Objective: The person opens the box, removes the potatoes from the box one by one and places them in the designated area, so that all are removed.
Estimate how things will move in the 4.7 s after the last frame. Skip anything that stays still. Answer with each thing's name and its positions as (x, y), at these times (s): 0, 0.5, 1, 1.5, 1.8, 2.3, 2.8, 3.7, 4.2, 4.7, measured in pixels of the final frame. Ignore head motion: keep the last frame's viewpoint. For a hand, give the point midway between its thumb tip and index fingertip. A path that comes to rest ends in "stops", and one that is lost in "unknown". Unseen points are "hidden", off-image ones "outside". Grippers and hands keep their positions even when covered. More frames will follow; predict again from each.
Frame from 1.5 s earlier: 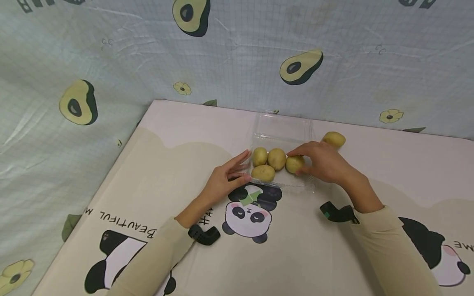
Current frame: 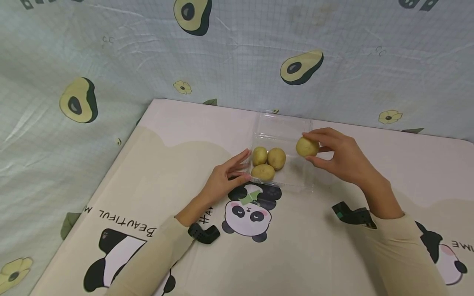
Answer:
small round yellow potato: (307, 146) (321, 142) (332, 142) (348, 141) (358, 143) (366, 144) (366, 147) (350, 150) stops
right hand: (303, 150) (317, 145) (328, 144) (344, 143) (353, 144) (360, 145) (360, 146) (349, 145) (346, 151) (347, 150)

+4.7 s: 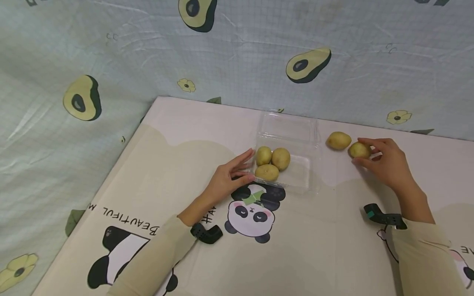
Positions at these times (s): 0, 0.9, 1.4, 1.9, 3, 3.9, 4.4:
right hand: (354, 151) (360, 148) (357, 135) (324, 142) (283, 162) stops

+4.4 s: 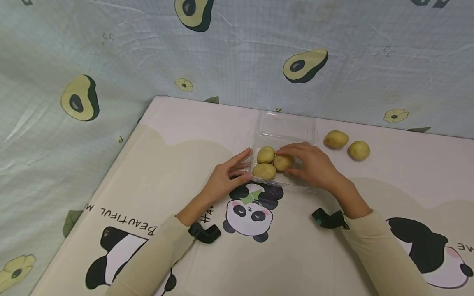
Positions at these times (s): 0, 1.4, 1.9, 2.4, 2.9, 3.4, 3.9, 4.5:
oval yellow potato: (284, 162) (286, 161) (292, 155) (306, 145) (328, 140) (354, 138) (376, 137) (394, 143)
right hand: (279, 163) (281, 163) (285, 158) (299, 148) (322, 143) (348, 141) (370, 138) (388, 141)

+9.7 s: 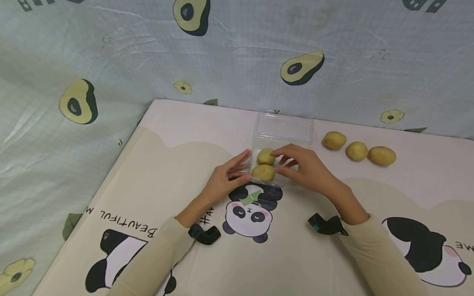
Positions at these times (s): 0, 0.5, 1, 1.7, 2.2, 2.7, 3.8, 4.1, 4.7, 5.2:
oval yellow potato: (263, 173) (263, 172) (263, 172) (263, 172) (264, 172) (265, 172) (263, 172) (268, 167) (292, 154) (323, 144)
right hand: (270, 164) (261, 170) (259, 173) (257, 174) (257, 174) (258, 174) (257, 173) (264, 169) (290, 157) (322, 148)

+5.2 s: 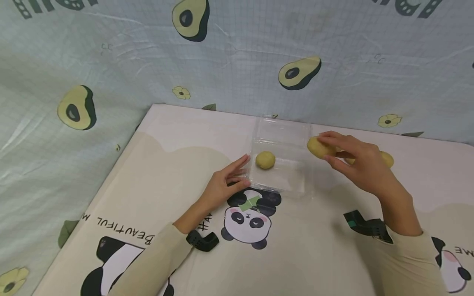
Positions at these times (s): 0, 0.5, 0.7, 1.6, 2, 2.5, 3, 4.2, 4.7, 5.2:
oval yellow potato: (321, 147) (350, 145) (361, 144) (407, 151) (417, 155) (414, 161) (408, 164) stops
right hand: (320, 152) (348, 149) (360, 148) (405, 148) (415, 150) (414, 155) (407, 160) (404, 160) (405, 159) (411, 155)

